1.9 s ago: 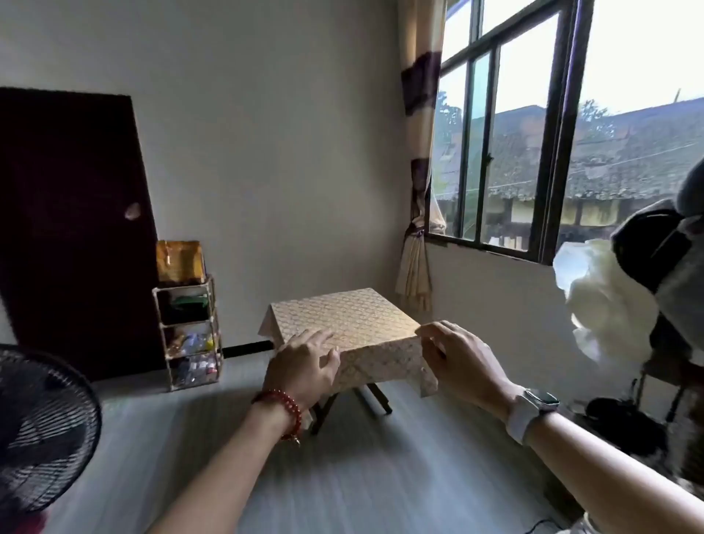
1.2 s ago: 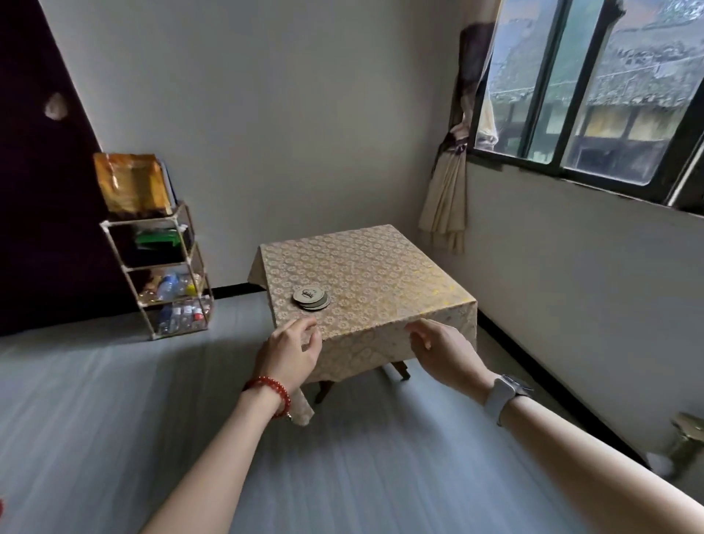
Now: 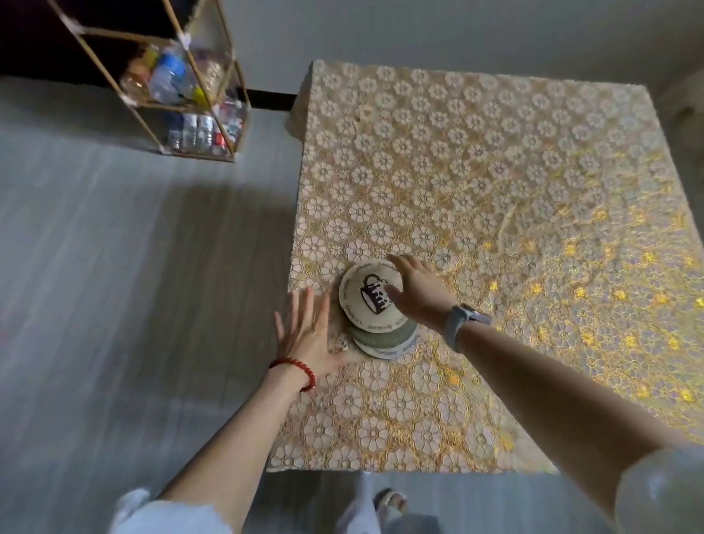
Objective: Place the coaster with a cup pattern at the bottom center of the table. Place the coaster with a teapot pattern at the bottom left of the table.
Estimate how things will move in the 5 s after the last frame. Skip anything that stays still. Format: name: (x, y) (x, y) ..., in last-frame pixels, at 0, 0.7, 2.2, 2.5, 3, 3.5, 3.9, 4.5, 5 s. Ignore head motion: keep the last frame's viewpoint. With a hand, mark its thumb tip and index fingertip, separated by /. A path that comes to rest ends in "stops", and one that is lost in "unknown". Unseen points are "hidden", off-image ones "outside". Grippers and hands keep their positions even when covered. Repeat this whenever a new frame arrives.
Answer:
cream coaster with spotted mug pattern: (374, 295) (485, 342) (532, 419) stops
left hand: (365, 355)/(324, 288) (367, 316)/(355, 297) (505, 448)/(488, 381) (505, 448)/(488, 382) (510, 446)/(493, 381) (458, 348)/(444, 308) (247, 316)/(248, 286) (135, 235)/(147, 216) (316, 137)/(335, 127)
right hand: (386, 285)/(387, 252) (515, 333)/(510, 323) (569, 442)/(564, 396) (572, 441)/(565, 396) (573, 437)/(569, 398) (545, 366)/(529, 337) (357, 337)/(348, 323) (214, 262)/(216, 256) (356, 192)/(364, 190)

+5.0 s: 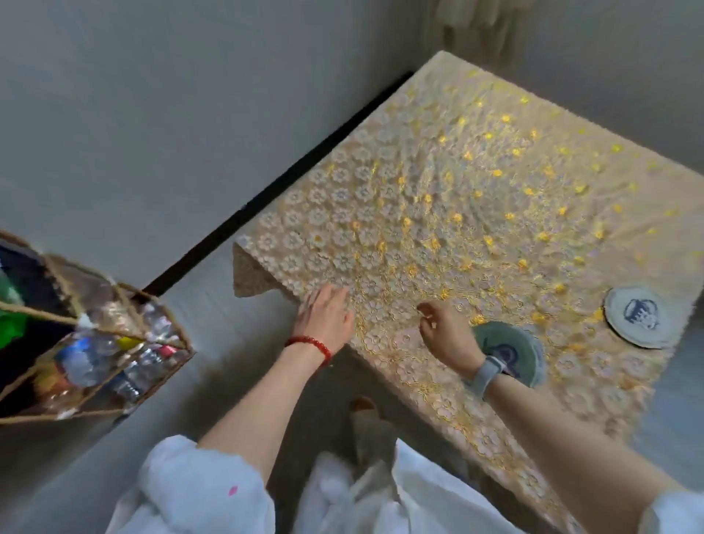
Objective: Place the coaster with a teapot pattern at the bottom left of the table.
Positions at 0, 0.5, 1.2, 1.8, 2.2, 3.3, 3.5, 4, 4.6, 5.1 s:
green coaster with teapot pattern: (504, 355) (496, 359) (435, 322) (409, 341) (404, 340) (401, 343) (401, 343) (401, 337) stops
gray coaster with milk jug pattern: (531, 355) (531, 355) (531, 355) (531, 355) (531, 355) (531, 355) (531, 355) (531, 355) (504, 361) (454, 264)
left hand: (349, 308)/(343, 285) (404, 335)/(423, 290) (398, 300)/(407, 286) (375, 343)/(393, 308) (372, 349)/(388, 307) (373, 353)/(389, 306) (373, 352)/(389, 306) (402, 315)/(398, 292) (436, 322)/(452, 285) (392, 241)/(396, 236)
right hand: (419, 315)/(414, 304) (488, 372)/(538, 379) (461, 332)/(465, 324) (437, 352)/(443, 341) (432, 350)/(436, 339) (406, 370)/(438, 345) (407, 371)/(438, 346) (444, 355)/(463, 344) (499, 367)/(543, 383) (470, 262)/(473, 244)

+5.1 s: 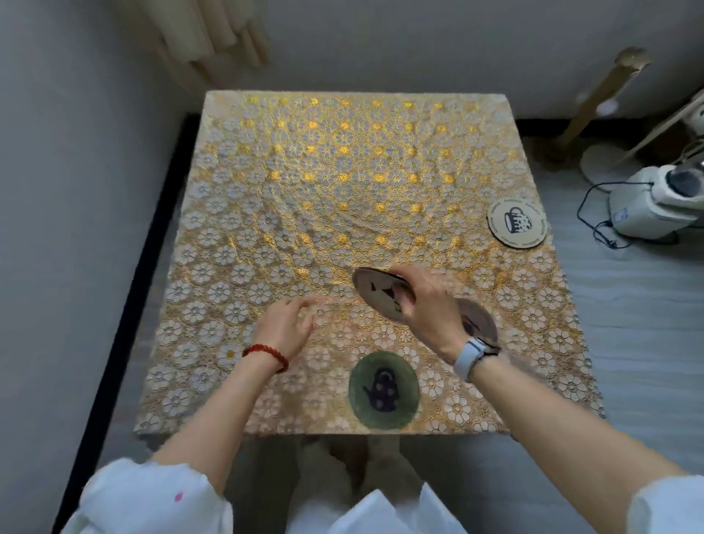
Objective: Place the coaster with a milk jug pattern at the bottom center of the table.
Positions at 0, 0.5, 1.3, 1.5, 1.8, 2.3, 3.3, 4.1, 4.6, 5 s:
gray coaster with milk jug pattern: (384, 294) (129, 345) (135, 233) (189, 222) (220, 218) (220, 212) (220, 222) stops
left hand: (313, 309)/(311, 299) (69, 370)/(75, 353) (61, 234)/(80, 222) (127, 197)/(146, 189) (187, 187)/(209, 183) (211, 189)/(229, 191) (202, 209)/(241, 197) (201, 210)/(239, 201) (204, 202)/(236, 200) (236, 186)/(252, 196)
right hand: (399, 287)/(389, 269) (131, 326)/(118, 313) (147, 222)/(152, 217) (201, 215)/(214, 214) (237, 216)/(252, 213) (242, 218)/(262, 211) (202, 240)/(236, 242) (199, 247)/(230, 245) (199, 251)/(231, 245) (225, 235)/(232, 242)

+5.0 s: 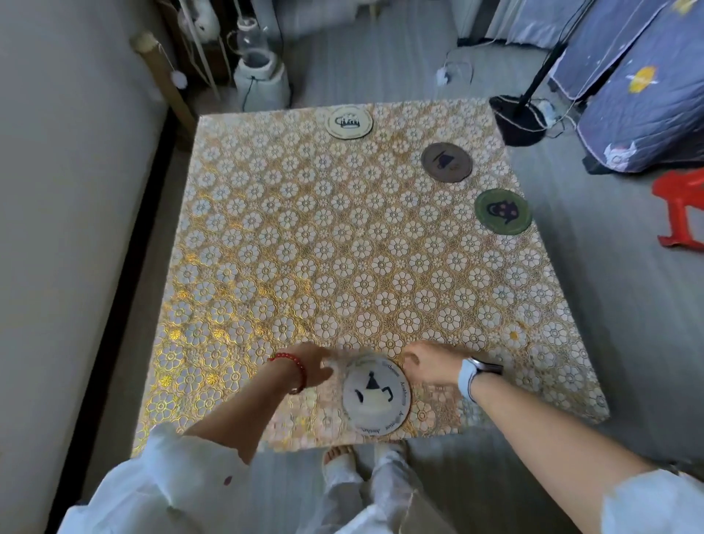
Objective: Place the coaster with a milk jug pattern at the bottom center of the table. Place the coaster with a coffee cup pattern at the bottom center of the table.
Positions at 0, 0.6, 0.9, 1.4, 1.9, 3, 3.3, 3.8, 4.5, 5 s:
brown coaster with coffee cup pattern: (447, 162) (447, 162) (442, 166) (387, 148) (99, 358) (135, 209) (191, 221) (201, 250) stops
left hand: (332, 368)/(335, 355) (384, 205)/(374, 180) (383, 201)/(370, 179) (337, 199)/(332, 184) (37, 379)/(29, 353) (78, 204)/(88, 205) (152, 174)/(169, 176) (187, 228)/(217, 221) (186, 243)/(225, 228) (187, 243)/(225, 227)
right hand: (406, 360)/(404, 361) (446, 174)/(449, 165) (441, 169)/(463, 147) (401, 157)/(389, 137) (111, 338)/(106, 327) (141, 213)/(152, 204) (189, 230)/(208, 234) (193, 267)/(209, 266) (206, 268)/(222, 267) (196, 263)/(221, 270)

